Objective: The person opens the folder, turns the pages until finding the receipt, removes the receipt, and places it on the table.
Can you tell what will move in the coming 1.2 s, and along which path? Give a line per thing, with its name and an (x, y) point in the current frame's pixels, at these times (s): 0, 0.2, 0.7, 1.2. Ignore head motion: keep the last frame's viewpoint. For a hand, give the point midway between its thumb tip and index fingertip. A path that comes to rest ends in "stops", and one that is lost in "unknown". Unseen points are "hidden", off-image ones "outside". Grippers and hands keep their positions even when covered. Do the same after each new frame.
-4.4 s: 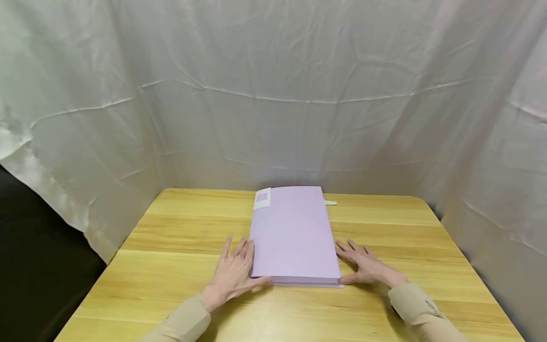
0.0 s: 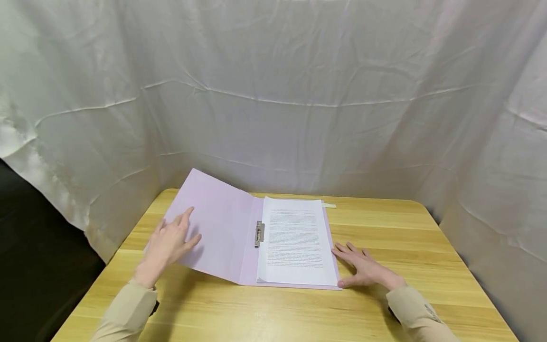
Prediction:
left hand: (198, 221) (207, 227) (235, 233) unknown
right hand: (336, 266) (335, 261) (326, 244) (325, 238)

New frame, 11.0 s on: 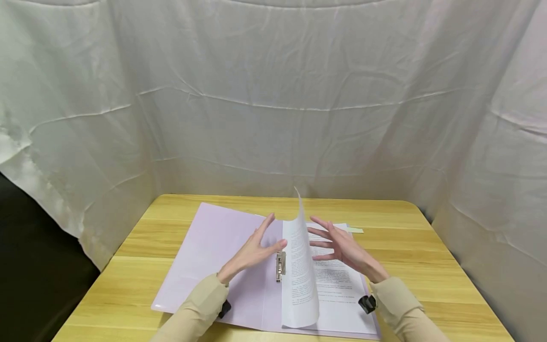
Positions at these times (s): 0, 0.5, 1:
printed white page: (300, 263) (296, 260) (283, 258)

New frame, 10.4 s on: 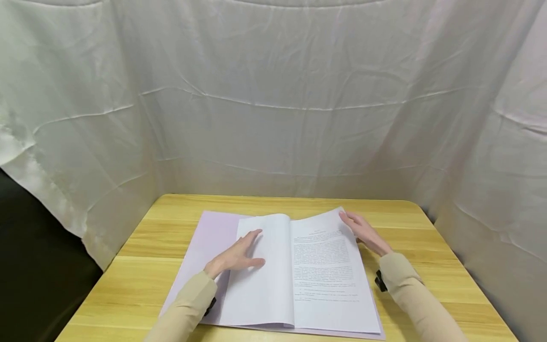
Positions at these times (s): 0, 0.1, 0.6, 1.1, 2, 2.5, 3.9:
printed white page: (326, 267) (326, 266) (325, 264) (320, 263) (304, 265) (291, 260) (267, 263)
left hand: (264, 244) (264, 243) (264, 235) (269, 230) (277, 224) (278, 221) (258, 231)
right hand: (340, 214) (342, 214) (347, 212) (339, 217) (323, 220) (318, 222) (331, 220)

